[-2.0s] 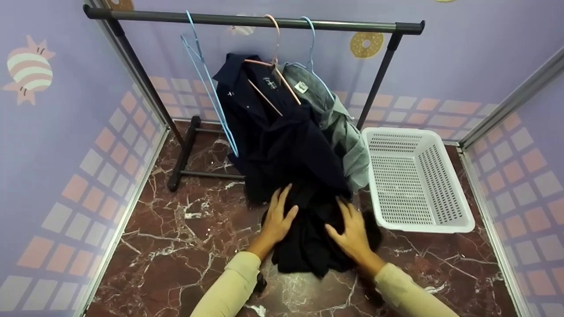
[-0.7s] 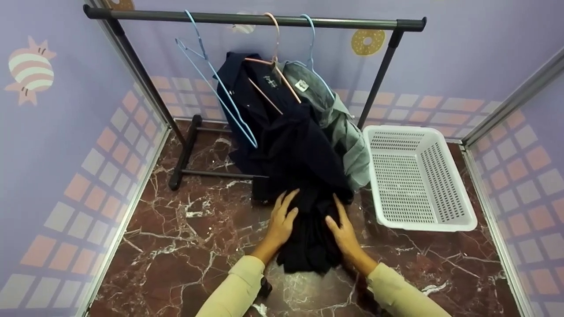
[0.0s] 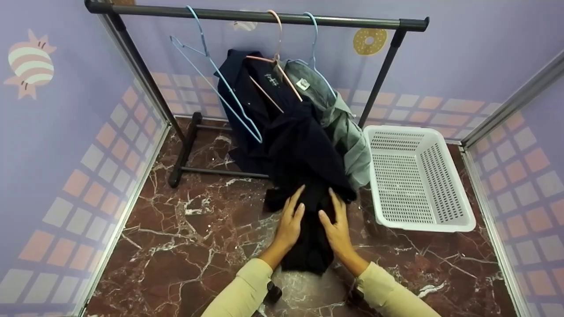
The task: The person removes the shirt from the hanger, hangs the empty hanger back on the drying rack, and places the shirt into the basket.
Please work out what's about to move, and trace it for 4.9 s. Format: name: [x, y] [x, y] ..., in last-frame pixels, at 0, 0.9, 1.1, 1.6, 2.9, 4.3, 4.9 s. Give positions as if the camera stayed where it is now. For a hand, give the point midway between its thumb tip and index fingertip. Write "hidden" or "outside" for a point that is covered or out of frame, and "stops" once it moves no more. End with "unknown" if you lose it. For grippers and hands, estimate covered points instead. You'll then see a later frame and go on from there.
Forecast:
black shirt: [312, 225] [334, 203] [349, 198] [404, 177] [423, 174] [406, 185] [403, 183]
left hand: [301, 191] [323, 188] [335, 185] [392, 169] [415, 143] [345, 176] [267, 164]
right hand: [322, 196] [357, 184] [373, 181] [439, 161] [443, 133] [379, 155] [374, 160]

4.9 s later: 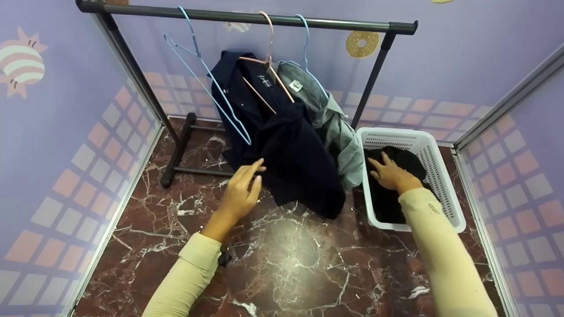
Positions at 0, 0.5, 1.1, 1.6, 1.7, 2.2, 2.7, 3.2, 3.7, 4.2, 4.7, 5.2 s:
left hand: [259, 165] [255, 164] [253, 167] [249, 166] [249, 167] [247, 169] [251, 173] [258, 173] [265, 170] [268, 163] [262, 141] [248, 116]
right hand: [367, 161] [367, 160] [363, 157] [370, 154] [379, 148] [405, 158] [399, 169] [401, 156] [401, 148] [393, 143] [351, 141] [306, 121]

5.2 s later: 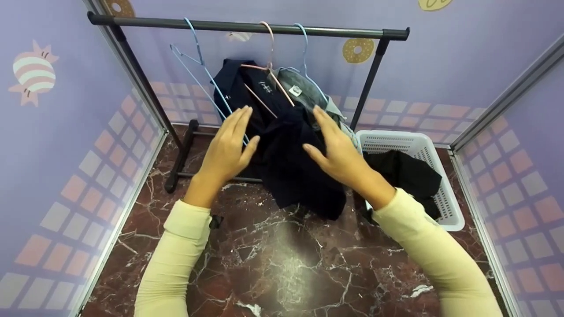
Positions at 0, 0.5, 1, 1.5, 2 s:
left hand: [251, 120] [247, 111] [242, 109] [238, 107] [235, 98]
right hand: [307, 124] [296, 113] [287, 112] [292, 115] [300, 111]

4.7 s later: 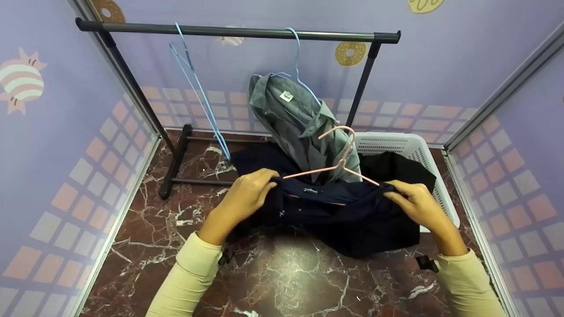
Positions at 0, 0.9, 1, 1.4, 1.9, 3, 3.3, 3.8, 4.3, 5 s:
navy blue shirt: [319, 207] [321, 209] [321, 209] [319, 209] [320, 208] [314, 205] [312, 204] [305, 202] stops
pink hanger: [337, 175] [332, 180] [332, 180] [330, 179] [326, 181] [311, 174] [304, 173] [300, 168] stops
left hand: [274, 176] [290, 176] [293, 175] [306, 172] [314, 172] [298, 165] [290, 162] [285, 157] stops
right hand: [379, 188] [372, 191] [371, 191] [369, 191] [366, 191] [367, 187] [372, 187] [365, 202] [343, 212] [363, 187]

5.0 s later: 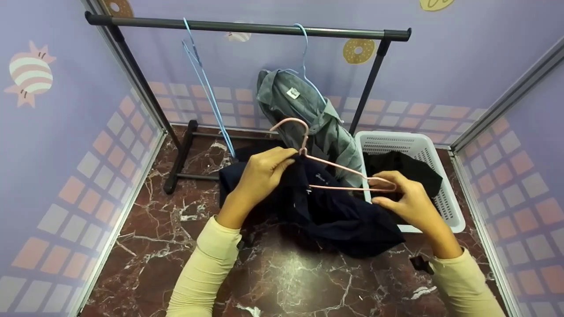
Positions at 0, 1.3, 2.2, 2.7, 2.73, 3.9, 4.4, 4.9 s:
pink hanger: [307, 164] [348, 159] [365, 161] [356, 163] stops
left hand: [294, 153] [290, 151] [273, 168] [272, 171] [272, 172] [257, 127] [239, 72] [231, 32]
right hand: [369, 186] [386, 184] [402, 189] [388, 192] stops

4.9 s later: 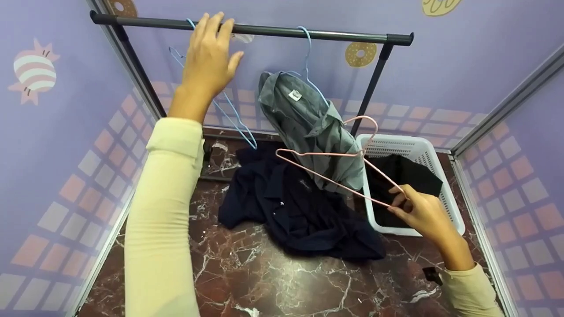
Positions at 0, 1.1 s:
pink hanger: [356, 165] [350, 128]
right hand: [387, 197] [382, 179]

